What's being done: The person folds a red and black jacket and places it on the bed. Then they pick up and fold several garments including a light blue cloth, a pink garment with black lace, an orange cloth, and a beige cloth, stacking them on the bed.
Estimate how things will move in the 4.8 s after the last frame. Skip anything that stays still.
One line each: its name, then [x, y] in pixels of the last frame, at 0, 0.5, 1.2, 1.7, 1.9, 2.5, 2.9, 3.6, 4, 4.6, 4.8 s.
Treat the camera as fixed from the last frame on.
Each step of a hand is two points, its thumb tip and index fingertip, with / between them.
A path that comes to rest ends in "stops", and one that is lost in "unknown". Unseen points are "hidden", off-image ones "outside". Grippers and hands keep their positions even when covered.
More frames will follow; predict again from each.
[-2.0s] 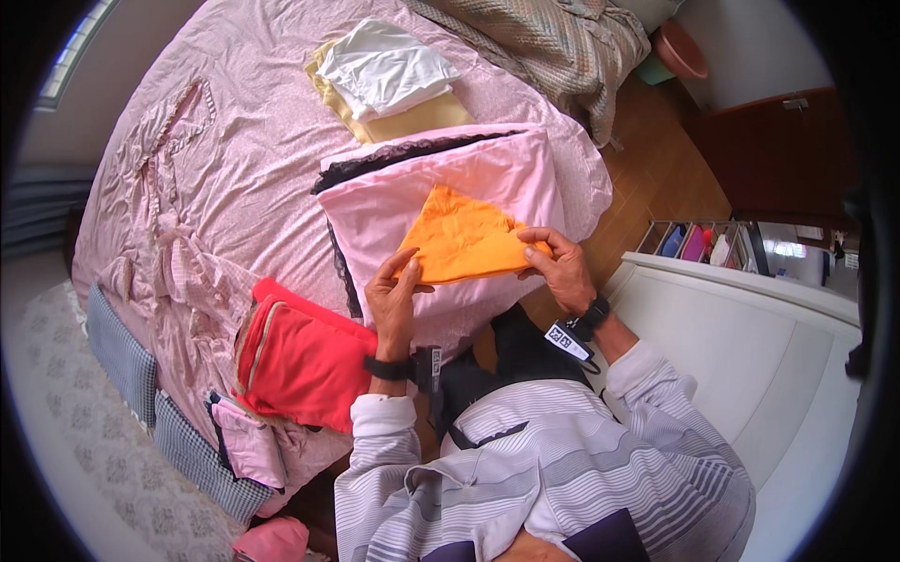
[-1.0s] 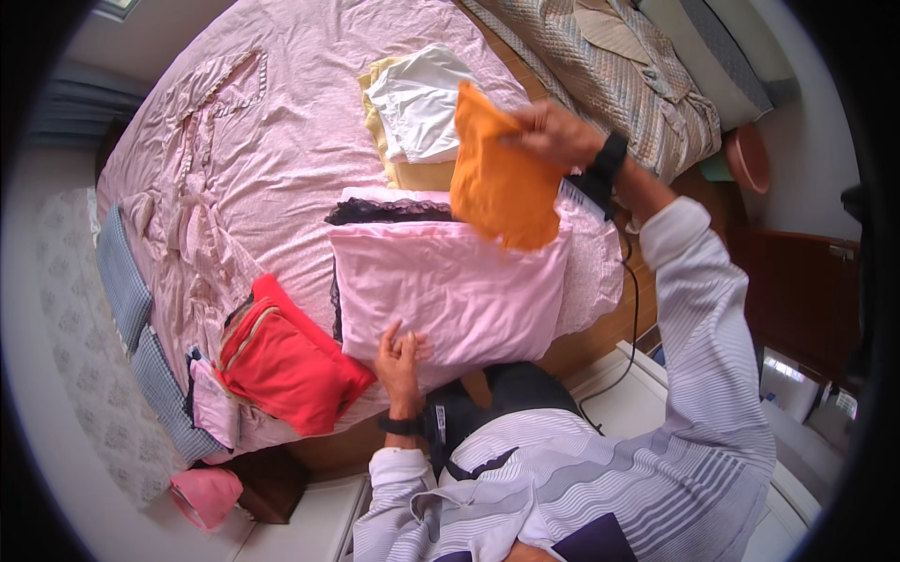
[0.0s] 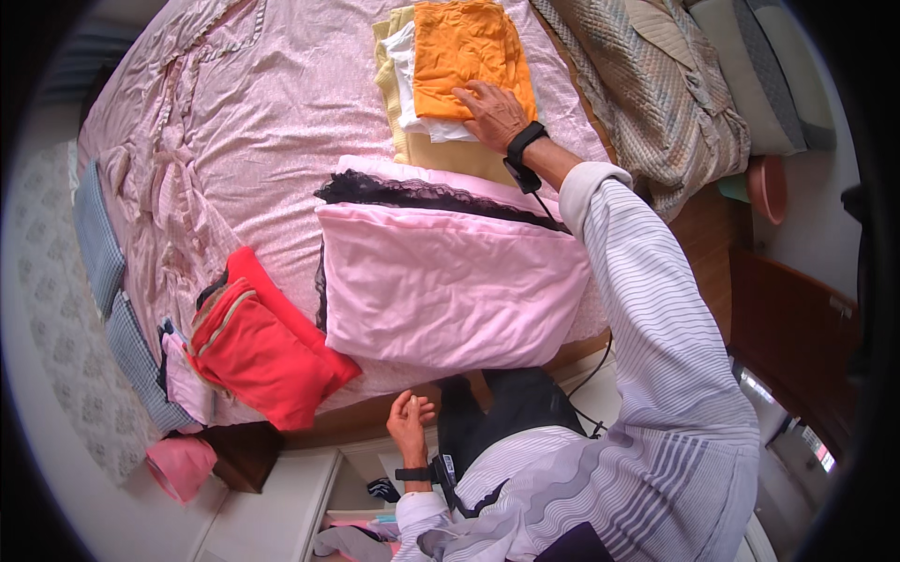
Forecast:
orange cloth: [468, 59] [425, 127] stops
beige cloth: hidden hidden outside outside outside outside outside outside outside [300, 557] [294, 559]
left hand: [413, 398]/[410, 391] [391, 409]/[388, 402] [391, 506]/[392, 505] [406, 512]/[408, 509] [406, 524]/[408, 521] [416, 560]/[418, 558] [394, 552]/[398, 558] outside outside [315, 557]/[305, 544] [299, 560]/[290, 549]
right hand: [472, 120]/[461, 94] [490, 137]/[481, 121] [449, 374]/[448, 366] [365, 392]/[366, 383] [358, 374]/[362, 366] [313, 416]/[315, 409] [323, 463]/[323, 455] [336, 513]/[341, 505] [336, 541]/[339, 537] [276, 560]/[273, 555] [284, 550]/[280, 544]

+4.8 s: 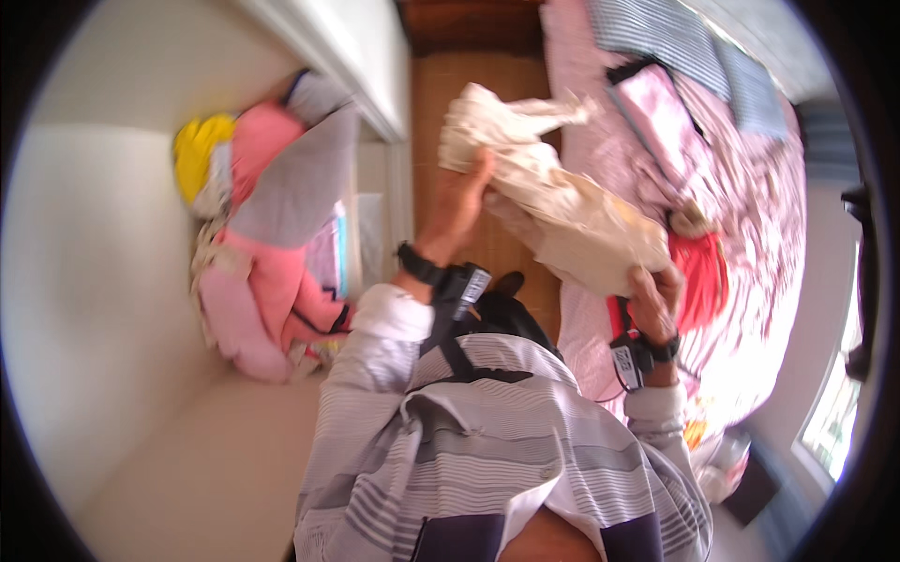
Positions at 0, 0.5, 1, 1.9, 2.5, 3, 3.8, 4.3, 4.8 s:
beige cloth: [555, 204] [611, 221] [618, 191] [579, 189] [590, 217] [576, 217] [578, 218] [621, 267] [618, 224]
left hand: [482, 151]/[499, 134] [554, 150]/[556, 161] [527, 116]/[526, 89] [531, 156]/[527, 106] [501, 150]/[506, 120] [477, 125]/[495, 110] [500, 142]/[523, 137] [571, 257]/[587, 242] [584, 187]/[571, 148]
right hand: [634, 269]/[631, 252] [688, 243]/[677, 226] [605, 301]/[611, 285] [573, 252]/[576, 203] [607, 272]/[608, 225] [583, 292]/[599, 273] [620, 272]/[620, 255] [658, 275]/[656, 263] [666, 262]/[674, 250]

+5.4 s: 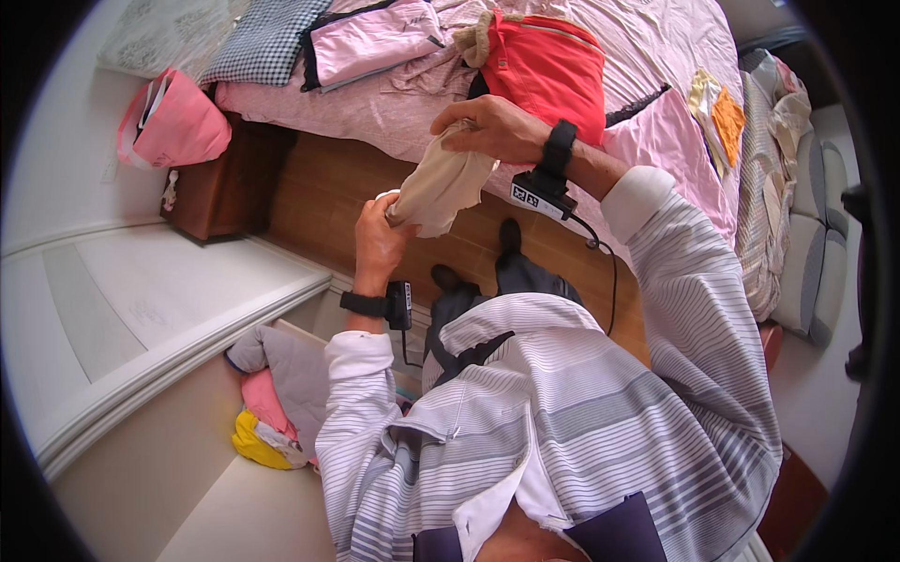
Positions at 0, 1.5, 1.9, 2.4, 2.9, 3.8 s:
beige cloth: [443, 185] [695, 237] [732, 256] [761, 194] [727, 176] [660, 188]
left hand: [412, 224]/[399, 193] [629, 217]/[636, 210] [679, 211]/[686, 202] [743, 165]/[740, 157] [721, 144]/[721, 140] [641, 193]/[627, 172]
right hand: [450, 147]/[437, 132] [732, 263]/[747, 243] [765, 279]/[778, 264] [796, 201]/[795, 199] [765, 189]/[767, 188] [690, 189]/[689, 189]

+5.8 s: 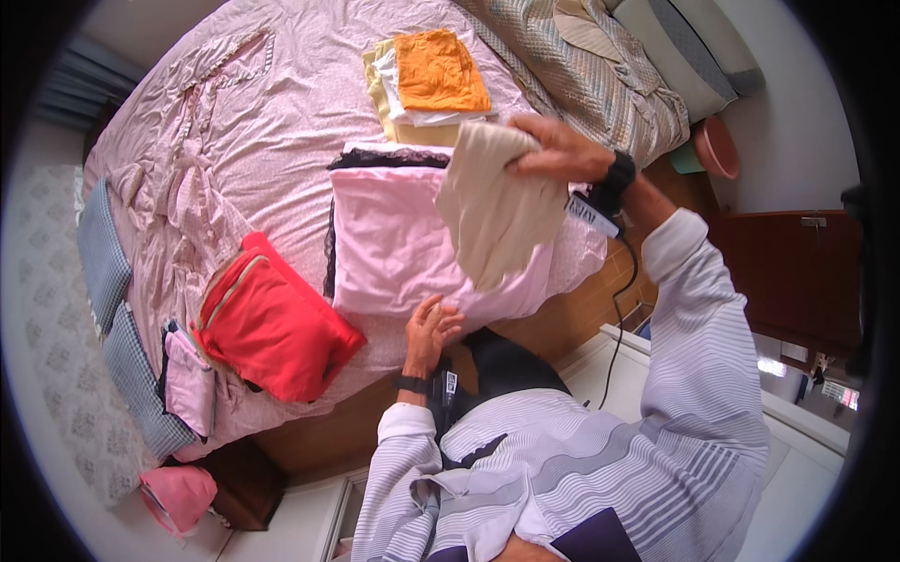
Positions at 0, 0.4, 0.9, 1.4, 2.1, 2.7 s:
beige cloth: [499, 201] outside [437, 74] [434, 91] stops
left hand: [436, 309]/[440, 297] [422, 321]/[421, 320] [431, 365]/[429, 365] [444, 377]/[442, 379] [443, 367]/[441, 367] [443, 363]/[442, 364]
right hand: [514, 170]/[504, 148] outside [451, 107]/[452, 94] [401, 98]/[403, 80] [413, 57]/[417, 60] [425, 80]/[417, 71]

